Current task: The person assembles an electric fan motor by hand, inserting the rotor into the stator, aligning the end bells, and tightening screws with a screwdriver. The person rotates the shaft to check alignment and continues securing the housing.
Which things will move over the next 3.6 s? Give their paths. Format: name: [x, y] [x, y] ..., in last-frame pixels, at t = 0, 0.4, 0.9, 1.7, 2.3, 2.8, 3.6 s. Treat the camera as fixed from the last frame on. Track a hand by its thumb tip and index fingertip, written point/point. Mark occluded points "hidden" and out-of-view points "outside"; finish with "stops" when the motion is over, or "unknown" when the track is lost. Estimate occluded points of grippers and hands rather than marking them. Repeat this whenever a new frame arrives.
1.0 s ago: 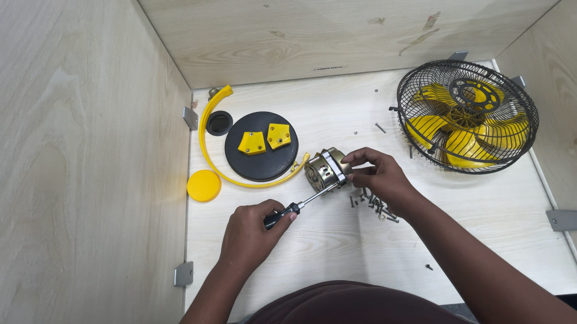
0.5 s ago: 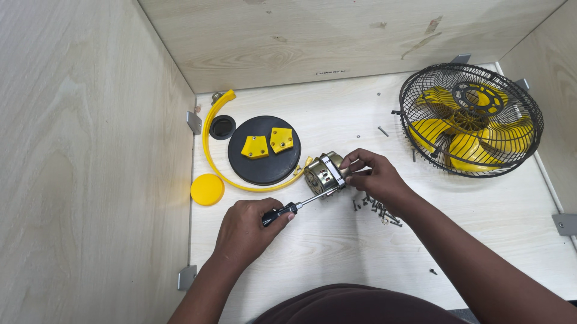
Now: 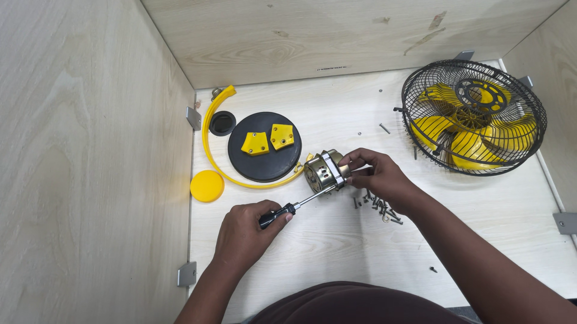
black-handled screwdriver: [290, 208] [286, 207] [284, 204] [280, 199] [280, 203] [282, 200] [283, 209]
left hand: [291, 217]/[280, 214] [286, 218]/[277, 213] [285, 214]/[276, 207] [279, 209]/[271, 198] [278, 216]/[271, 205] [282, 211]/[272, 200] [282, 219]/[273, 207]
right hand: [349, 183]/[340, 166] [344, 185]/[332, 159] [339, 182]/[326, 147] [342, 180]/[327, 147] [351, 196]/[333, 155] [351, 190]/[330, 154] [358, 199]/[330, 156]

